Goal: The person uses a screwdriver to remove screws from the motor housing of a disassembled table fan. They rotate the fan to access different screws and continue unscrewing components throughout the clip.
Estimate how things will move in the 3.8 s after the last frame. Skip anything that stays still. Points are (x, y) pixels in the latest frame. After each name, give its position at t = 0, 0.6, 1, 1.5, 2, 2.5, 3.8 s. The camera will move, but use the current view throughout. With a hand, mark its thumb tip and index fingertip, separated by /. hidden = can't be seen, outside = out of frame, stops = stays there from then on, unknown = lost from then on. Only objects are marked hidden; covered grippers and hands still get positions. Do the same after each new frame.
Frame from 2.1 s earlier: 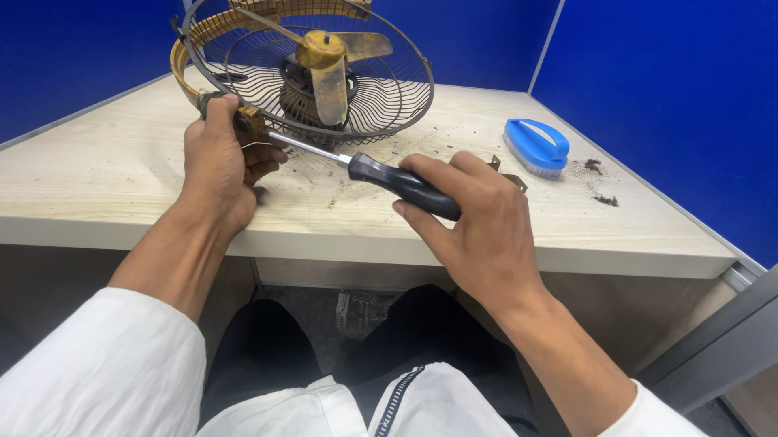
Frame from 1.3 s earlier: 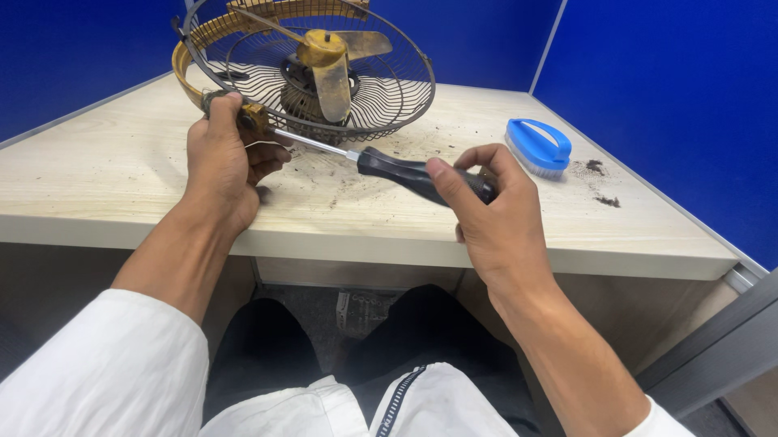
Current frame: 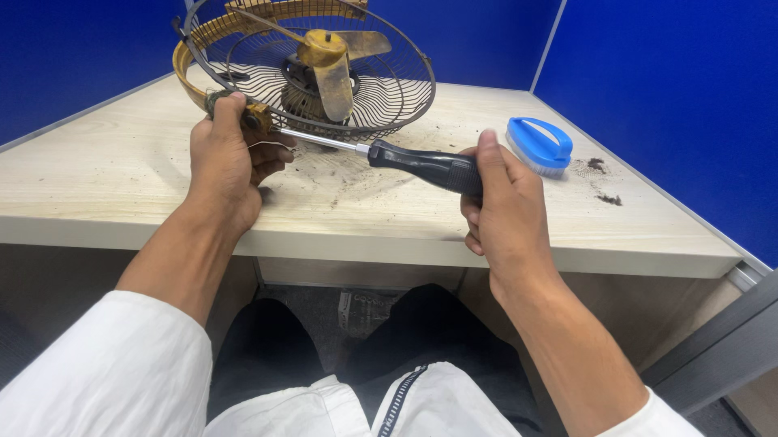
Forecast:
right hand: (482, 138)/(456, 167) (474, 143)/(455, 171) (460, 150)/(455, 164) (464, 168)/(459, 169) (466, 173)/(467, 172) (459, 157)/(458, 159) (430, 174)/(439, 161)

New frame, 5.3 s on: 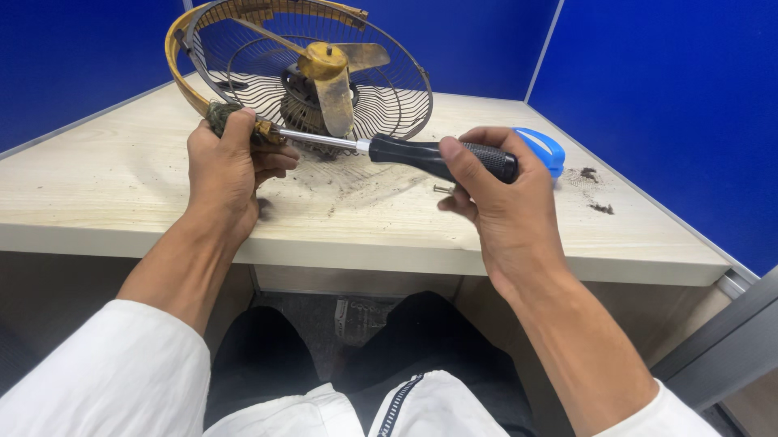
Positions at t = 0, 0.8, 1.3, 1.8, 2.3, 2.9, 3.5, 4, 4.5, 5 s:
black-handled screwdriver: (396, 151) (398, 166) (399, 160) (400, 165) (400, 157) (395, 163) (393, 169) (420, 177) (412, 157) (410, 156)
left hand: (250, 110)/(262, 123) (254, 114)/(258, 122) (251, 113)/(258, 122) (253, 112)/(257, 120) (253, 113)/(257, 121) (251, 112)/(258, 123) (245, 107)/(264, 123) (255, 108)/(266, 121) (258, 108)/(259, 118) (269, 116)/(252, 109)
right hand: (448, 148)/(457, 155) (473, 159)/(458, 176) (464, 158)/(463, 162) (482, 146)/(461, 178) (472, 143)/(461, 151) (462, 170)/(460, 169) (459, 171)/(440, 182) (499, 151)/(490, 181) (493, 147)/(475, 173) (491, 144)/(469, 172)

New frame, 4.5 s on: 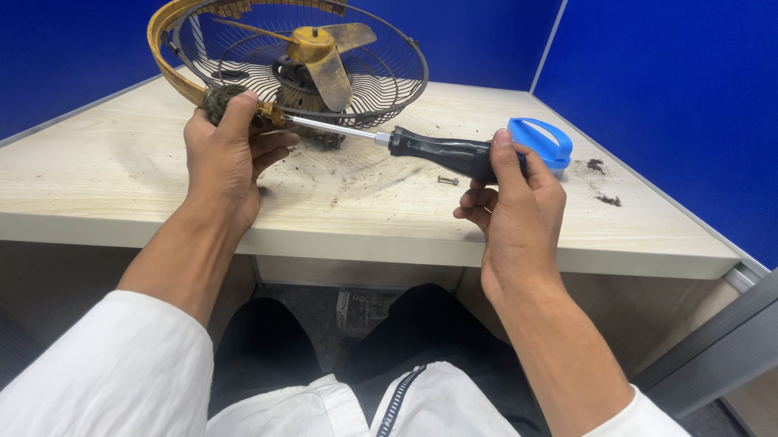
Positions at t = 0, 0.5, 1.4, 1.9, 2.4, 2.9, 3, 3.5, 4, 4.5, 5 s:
table fan with yellow blades and wire guard: (303, 66) (302, 65) (300, 64) (306, 65) (318, 67) (307, 64) (310, 65) (310, 66) (312, 66) (298, 70) (298, 69)
black-handled screwdriver: (415, 146) (413, 145) (408, 185) (353, 219) (351, 221) (440, 230) (459, 230) (499, 204) (497, 200) (450, 202) (429, 164)
small yellow clip: (274, 114) (277, 117) (290, 118) (293, 115) (303, 125) (382, 141) (389, 152) (422, 172) (413, 168) stops
left hand: (255, 94)/(258, 104) (268, 103)/(250, 95) (261, 100)/(275, 97) (270, 96)/(283, 105) (273, 103)/(283, 107) (249, 107)/(271, 109) (251, 109)/(270, 108) (246, 104)/(276, 122) (231, 95)/(258, 117) (206, 105)/(234, 122) (206, 109)/(179, 128)
right hand: (500, 134)/(480, 162) (497, 132)/(474, 161) (306, 56)/(320, 113) (304, 99)/(302, 133) (308, 114)/(309, 133) (388, 126)/(388, 149) (391, 134)/(392, 160) (420, 164)/(429, 176) (414, 133)/(434, 146) (409, 93)/(394, 131) (400, 64)/(397, 96)

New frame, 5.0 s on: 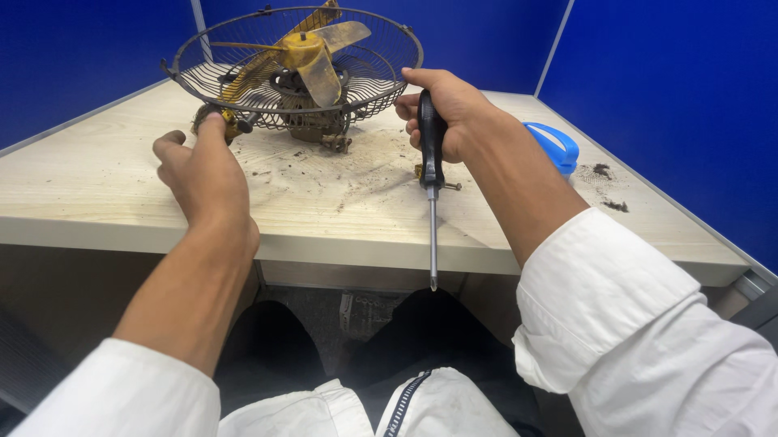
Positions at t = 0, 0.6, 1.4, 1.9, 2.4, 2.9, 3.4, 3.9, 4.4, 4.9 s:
table fan with yellow blades and wire guard: (304, 73) (316, 74) (296, 69) (289, 79) (303, 79) (280, 74) (286, 81) (288, 80) (284, 79) (274, 75)
black-handled screwdriver: (433, 168) (418, 202) (421, 204) (433, 191) (426, 193) (428, 195) (437, 199) (483, 164) (471, 182) (468, 160)
left hand: (213, 113)/(185, 132) (307, 89)/(304, 123) (312, 64)/(323, 87) (191, 50)/(227, 72) (290, 55)/(237, 10) (403, 108)/(417, 80) (393, 142)/(412, 102) (397, 151)/(417, 115) (399, 142)/(411, 108) (395, 136)/(401, 105)
right hand: (406, 68)/(402, 100) (375, 91)/(371, 116) (385, 90)/(391, 75) (409, 84)/(427, 64) (408, 92)/(420, 82) (413, 93)/(418, 85) (441, 119)/(435, 126) (546, 125)/(557, 128) (484, 201)/(505, 209) (478, 170)/(493, 221)

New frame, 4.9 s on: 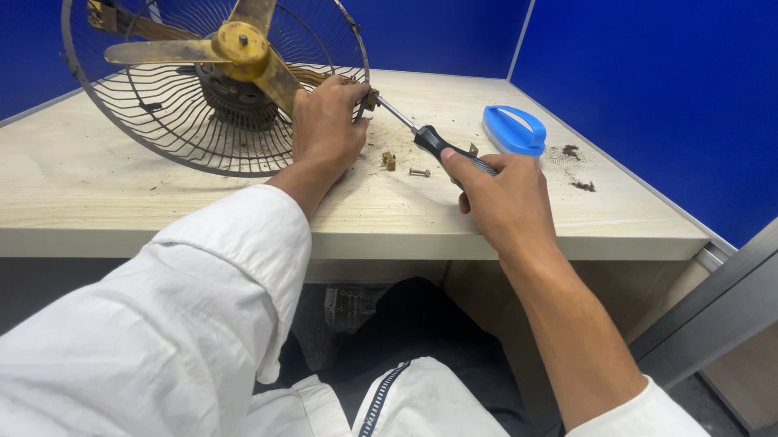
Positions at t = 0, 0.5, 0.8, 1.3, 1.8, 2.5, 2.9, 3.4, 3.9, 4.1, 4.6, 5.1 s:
black-handled screwdriver: (435, 146) (436, 147) (432, 149) (415, 130) (403, 127) (406, 136) (418, 113) (401, 120) (398, 132) (397, 149) (403, 147) (401, 140)
right hand: (445, 156)/(463, 206) (439, 162)/(455, 205) (436, 164)/(452, 200) (445, 111)/(411, 153) (421, 110)/(390, 144) (390, 134)/(425, 100) (460, 60)/(426, 130) (388, 122)/(410, 115) (388, 141)/(413, 132) (377, 169)/(416, 161) (416, 141)/(400, 180) (401, 143)/(407, 181)

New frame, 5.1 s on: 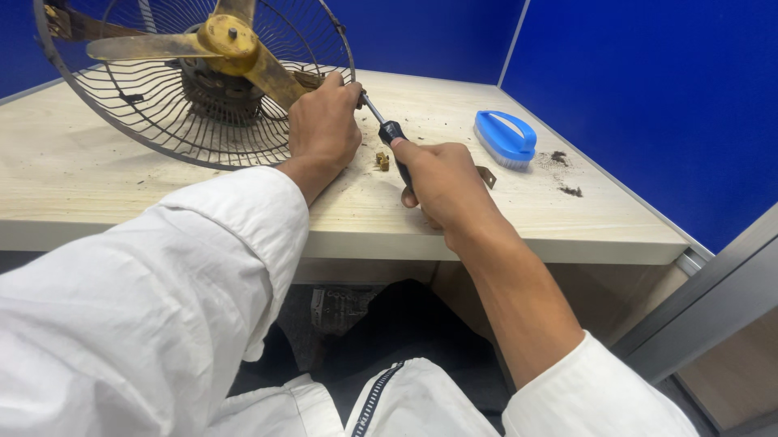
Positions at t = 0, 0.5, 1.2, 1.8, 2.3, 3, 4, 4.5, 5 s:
table fan with yellow blades and wire guard: (220, 61) (216, 61) (201, 49) (210, 53) (215, 58) (210, 58) (208, 55) (199, 56) (202, 59)
black-handled screwdriver: (395, 140) (411, 128) (401, 114) (403, 124) (404, 131) (408, 134) (415, 128) (394, 132) (399, 138)
left hand: (345, 116)/(354, 102) (343, 115)/(352, 98) (337, 103)/(343, 93) (341, 104)/(346, 92) (344, 113)/(353, 95) (338, 112)/(348, 92) (335, 111)/(349, 88) stops
right hand: (395, 142)/(400, 180) (443, 114)/(409, 136) (422, 80)/(405, 102) (400, 116)/(411, 127) (405, 121)/(407, 141) (437, 119)/(397, 138) (445, 119)/(439, 143) (395, 150)/(406, 156) (417, 120)/(413, 161)

